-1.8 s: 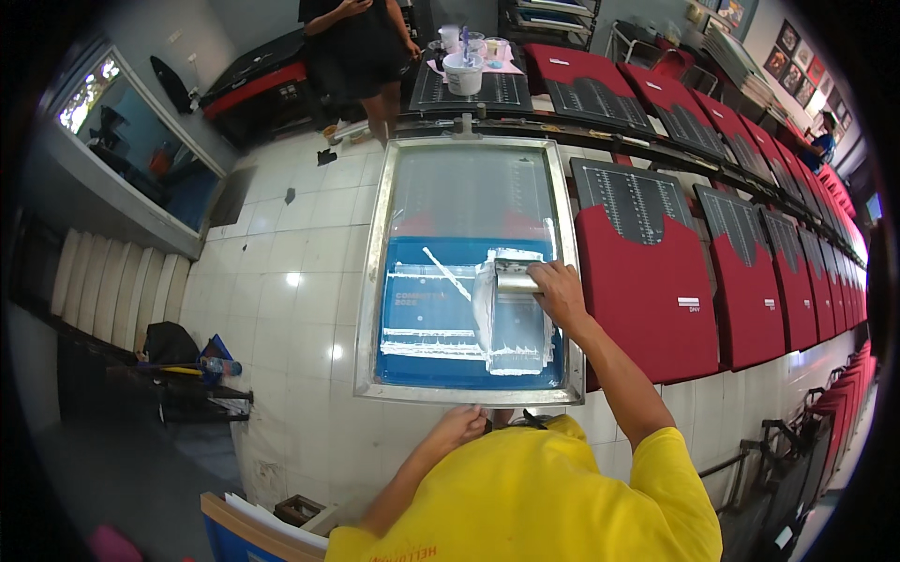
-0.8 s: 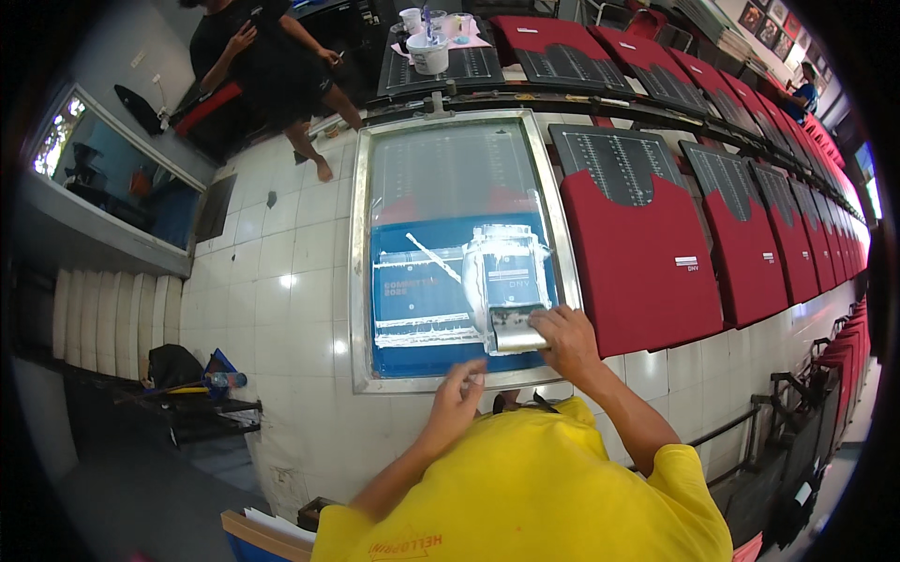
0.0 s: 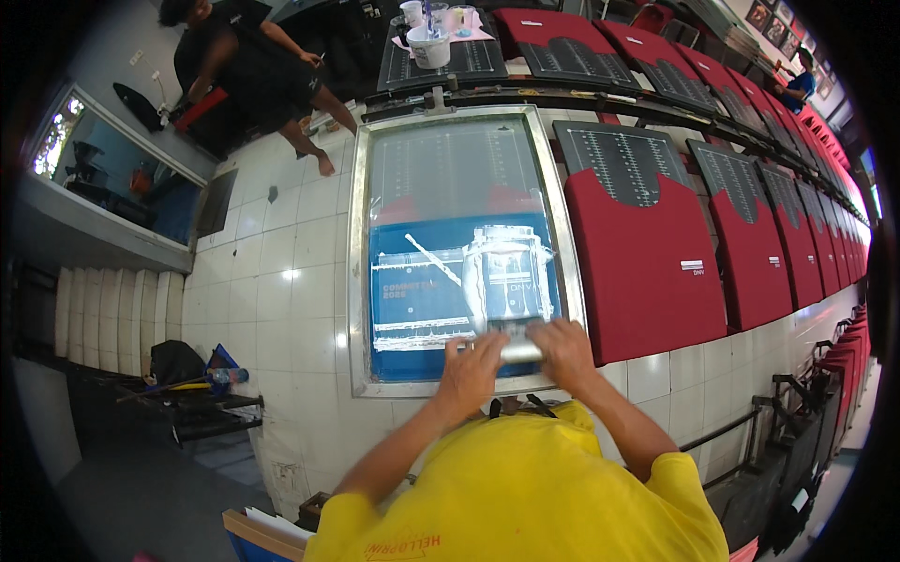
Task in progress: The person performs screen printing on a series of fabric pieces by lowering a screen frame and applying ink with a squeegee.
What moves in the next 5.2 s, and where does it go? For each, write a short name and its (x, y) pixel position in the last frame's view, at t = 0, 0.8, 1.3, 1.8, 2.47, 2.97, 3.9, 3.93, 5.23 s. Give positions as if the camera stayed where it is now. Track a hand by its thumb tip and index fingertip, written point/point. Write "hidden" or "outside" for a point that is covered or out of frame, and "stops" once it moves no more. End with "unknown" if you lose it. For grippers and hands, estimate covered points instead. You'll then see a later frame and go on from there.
metal screen printing frame with blue stencil: (460, 239) (460, 239) (463, 234) (457, 234) (623, 230) (643, 227) (681, 238) stops
metal-handled squeegee with green blade: (516, 341) (513, 358) (514, 368) (511, 372) (669, 362) (682, 339) (694, 353) stops
left hand: (491, 362)/(505, 337) (492, 389)/(501, 367) (406, 353)/(392, 330) (331, 325)/(333, 349) (497, 334)/(494, 336) (531, 309)/(524, 312) (557, 301)/(541, 282) (585, 299)/(573, 277) (676, 473)/(706, 437)
right hand: (543, 347)/(532, 335) (534, 374)/(528, 358) (575, 328)/(583, 307) (574, 317)/(573, 305) (708, 311)/(704, 300) (709, 295)/(705, 286) (704, 319)/(712, 285) (711, 339)/(707, 303) (784, 372)/(794, 317)

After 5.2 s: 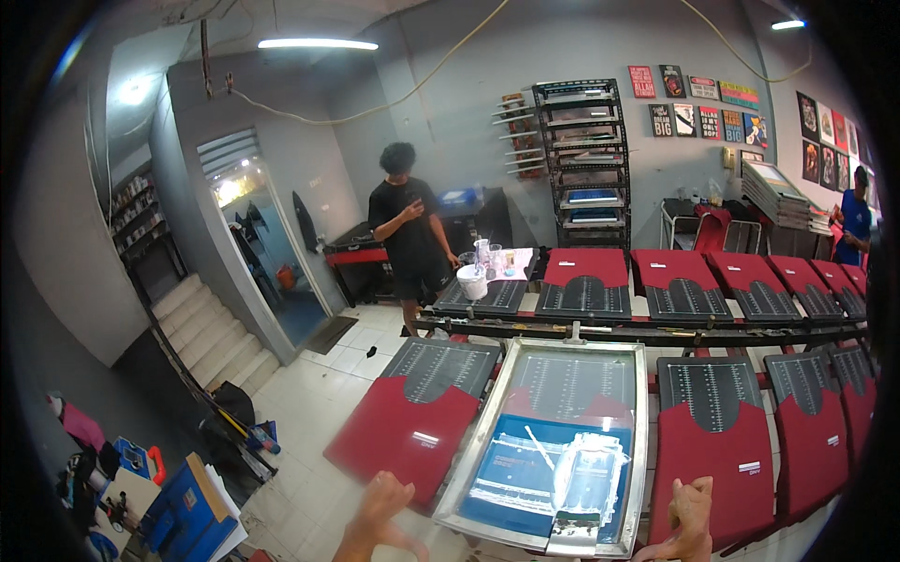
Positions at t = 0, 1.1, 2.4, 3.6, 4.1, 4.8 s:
metal screen printing frame with blue stencil: (557, 429) (563, 436) (568, 432) (568, 432) (566, 435) (587, 441)
metal-handled squeegee with green blade: (575, 532) (579, 541) (597, 466) (569, 537) (572, 541) (584, 561)
left hand: (434, 554)/(416, 484) (448, 487)/(447, 485) (578, 468)/(590, 458) (541, 558)/(557, 541) (465, 474)/(457, 474) (453, 475)/(456, 495)
right hand: (642, 548)/(664, 489) (646, 508)/(651, 498) (611, 473)/(607, 468) outside/(577, 538) (638, 512)/(641, 505) (666, 522)/(667, 511)

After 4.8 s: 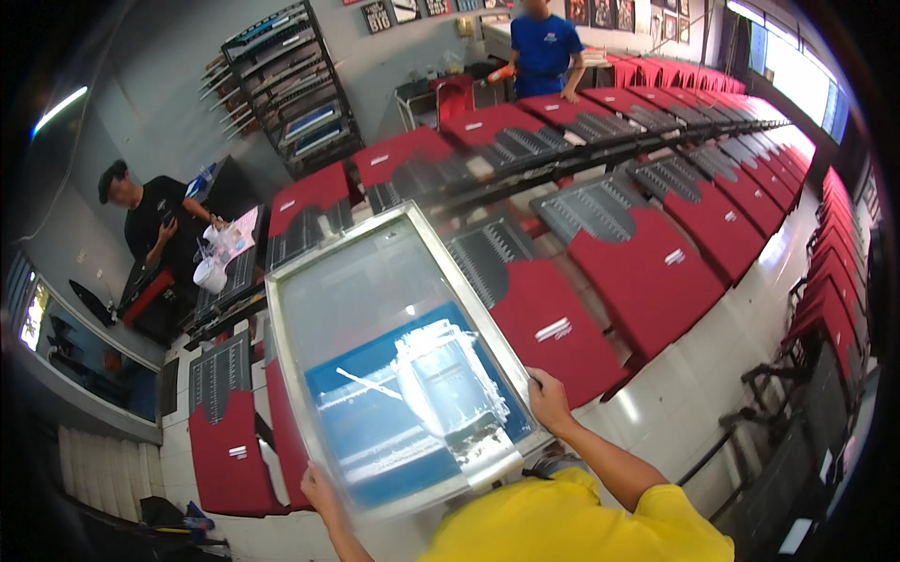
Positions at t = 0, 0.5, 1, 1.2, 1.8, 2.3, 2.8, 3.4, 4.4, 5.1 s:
metal-handled squeegee with green blade: (487, 455) (472, 439) (471, 436) (473, 435) (470, 436) (459, 432) (452, 405) (459, 423) (462, 439) (470, 442)
left hand: (309, 457)/(328, 471) (323, 441)/(332, 445) (323, 435)/(333, 442) (323, 436)/(333, 443) (325, 434)/(326, 435) (438, 450)/(440, 433) (440, 423)/(440, 403) (446, 441)/(447, 420) (446, 466)/(441, 444) (307, 436)/(319, 450)
right hand: (536, 378)/(529, 368) (524, 379)/(520, 369) (526, 376)/(521, 366) (527, 375)/(522, 365) (517, 376)/(517, 365) (489, 441)/(470, 423) (472, 400)/(463, 396) (477, 419)/(470, 415) (479, 453)/(471, 422) (516, 378)/(513, 365)

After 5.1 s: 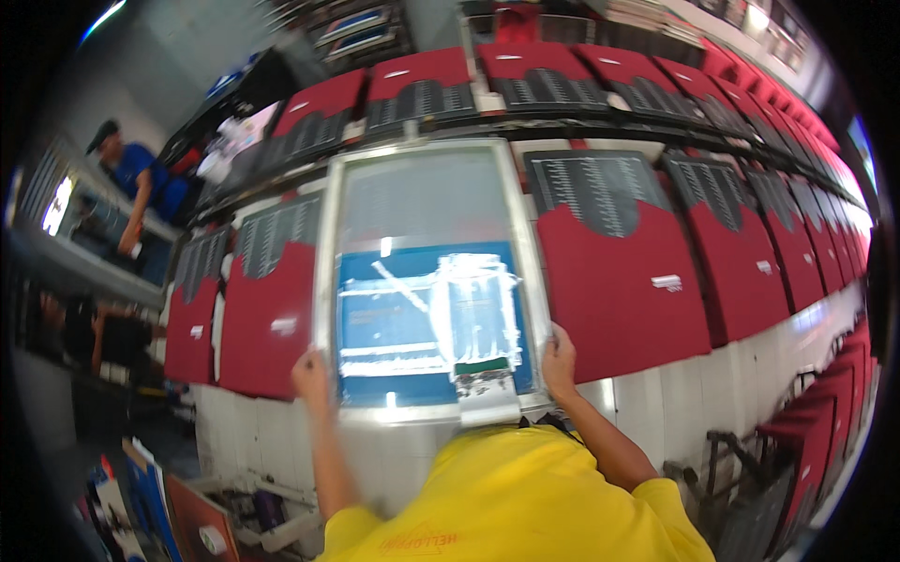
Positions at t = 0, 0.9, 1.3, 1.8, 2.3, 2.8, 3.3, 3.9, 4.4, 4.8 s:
metal-handled squeegee with green blade: (487, 392) (492, 387) (491, 385) (493, 385) (482, 385) (478, 380) (466, 294) (476, 385) (487, 386) (482, 393)
left hand: (313, 347)/(321, 364) (335, 348)/(342, 350) (337, 345)/(345, 352) (339, 346)/(342, 344) (401, 378)/(406, 365) (456, 394)/(466, 375) (442, 308)/(452, 288) (452, 415)/(455, 390) (338, 344)/(341, 355) (314, 346)/(323, 366)
right hand: (552, 336)/(551, 322) (562, 333)/(560, 319) (564, 332)/(563, 318) (561, 330)/(561, 317) (507, 414)/(493, 382) (503, 387)/(492, 373) (490, 300)/(483, 293) (488, 412)/(488, 376) (554, 338)/(561, 322) (558, 342)/(556, 326)

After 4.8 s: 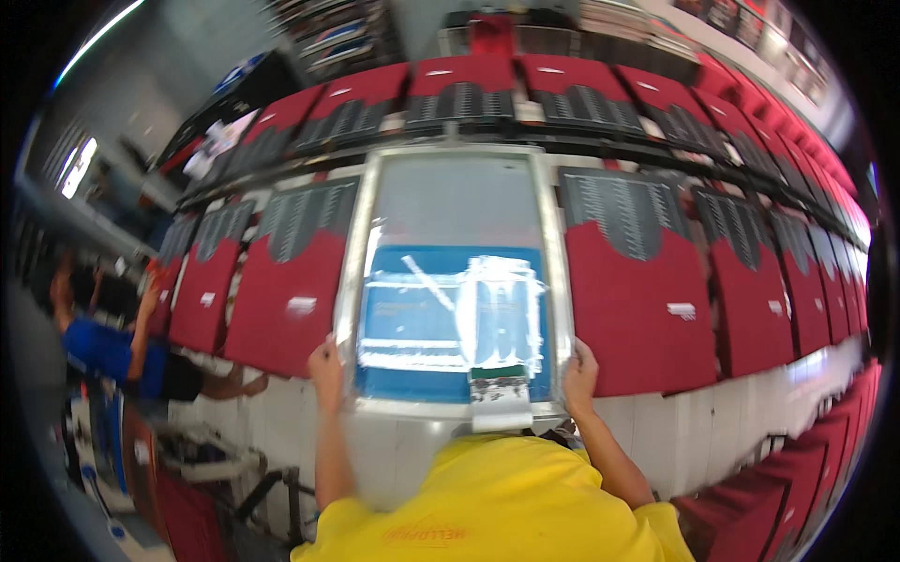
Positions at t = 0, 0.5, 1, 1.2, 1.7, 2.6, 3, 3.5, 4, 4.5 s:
metal-handled squeegee with green blade: (501, 398) (505, 398) (506, 387) (506, 388) (511, 389) (506, 392) (506, 339) (514, 274) (498, 362) (498, 355)
left hand: (333, 333)/(337, 355) (354, 337)/(362, 345) (362, 325)/(366, 329) (361, 326)/(365, 328) (365, 330)/(367, 331) (448, 433)/(456, 443) (469, 413)/(484, 429) (464, 420)/(478, 425) (460, 420)/(471, 420) (476, 368)/(487, 349)
right hand: (576, 355)/(575, 340) (582, 358)/(582, 343) (583, 354)/(583, 338) (582, 353)/(583, 336) (588, 353)/(589, 336) (532, 421)/(519, 392) (525, 360)/(517, 336) (528, 286)/(528, 269) (519, 377)/(512, 362) (521, 364)/(510, 352)

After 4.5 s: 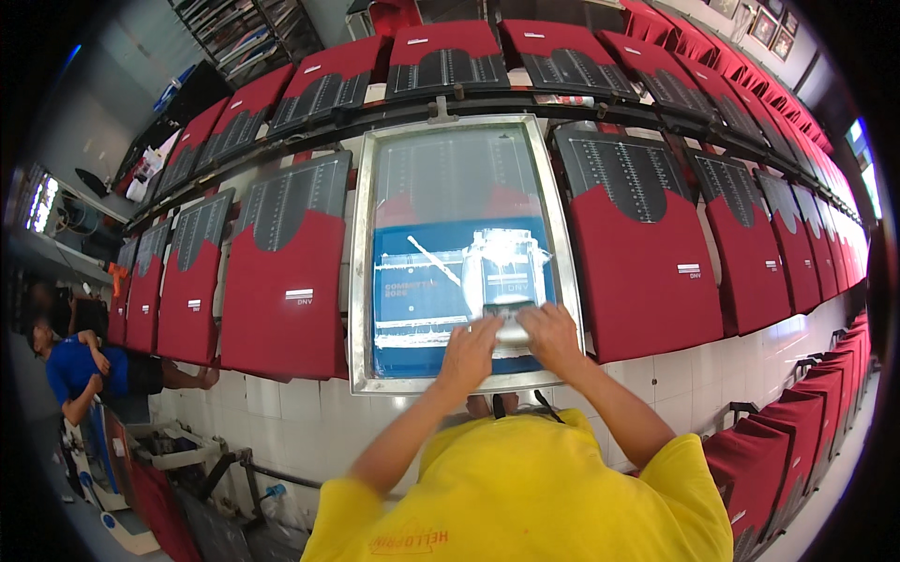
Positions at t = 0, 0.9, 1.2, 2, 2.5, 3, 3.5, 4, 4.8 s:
metal-handled squeegee with green blade: (510, 325) (517, 359) (511, 367) (514, 370) (511, 376) (514, 370) (513, 366) (510, 365) (507, 349)
left hand: (491, 342)/(500, 320) (502, 392)/(506, 368) (491, 393)/(489, 369) (351, 328)/(352, 339) (342, 338)/(350, 354) (355, 323)/(358, 322) (351, 321)/(355, 321) (353, 319)/(354, 319) (489, 363)/(498, 345)
right hand: (534, 330)/(522, 319) (528, 392)/(527, 363) (531, 381)/(531, 353) (573, 329)/(570, 315) (575, 332)/(572, 317) (584, 333)/(580, 318) (582, 329)/(578, 314) (579, 324)/(578, 310) (526, 367)/(521, 348)

